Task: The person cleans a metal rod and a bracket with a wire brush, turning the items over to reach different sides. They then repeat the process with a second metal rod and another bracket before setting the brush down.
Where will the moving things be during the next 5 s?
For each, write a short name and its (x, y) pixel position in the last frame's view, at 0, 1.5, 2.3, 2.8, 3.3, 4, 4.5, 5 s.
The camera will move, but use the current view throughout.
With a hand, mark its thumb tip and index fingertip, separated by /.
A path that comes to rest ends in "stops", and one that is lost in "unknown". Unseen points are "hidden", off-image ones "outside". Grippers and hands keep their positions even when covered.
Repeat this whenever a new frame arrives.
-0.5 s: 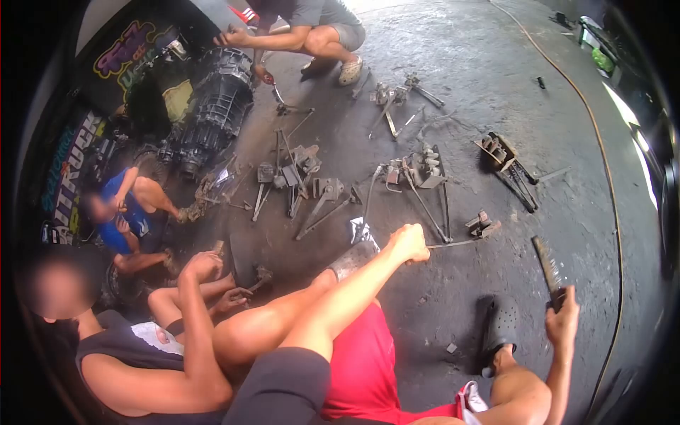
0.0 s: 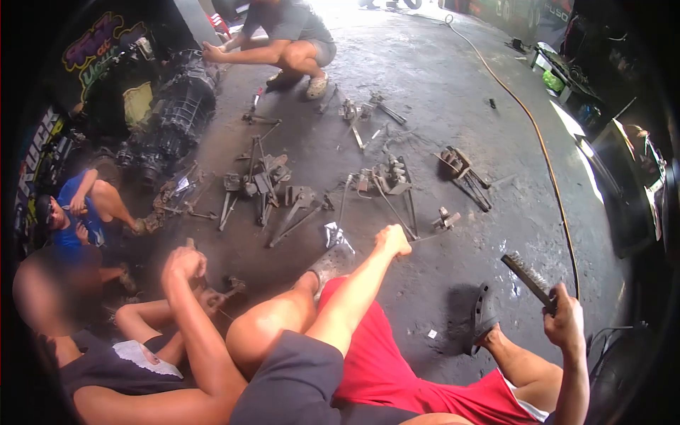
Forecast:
wire brush with wooden handle: (529, 280) (510, 272) (512, 268) (425, 258) (459, 221) (479, 230) (435, 259) (424, 251)
jointed metal rod with bracket: (433, 235) (409, 273) (406, 267) (401, 248) (412, 252) (409, 255) (405, 253) hidden
left hand: (398, 245)/(397, 242) (389, 227)/(380, 231) (391, 225)/(383, 227) (384, 210)/(378, 216) (404, 222)/(395, 221) (404, 222)/(397, 225) (395, 217)/(391, 223) (408, 222)/(399, 222)
right hand: (549, 309)/(554, 293) (510, 288)/(518, 274) (507, 287)/(511, 283) (445, 263)/(449, 262) (464, 236)/(468, 232) (468, 240)/(468, 238) (455, 259)/(457, 252) (438, 254)/(440, 251)

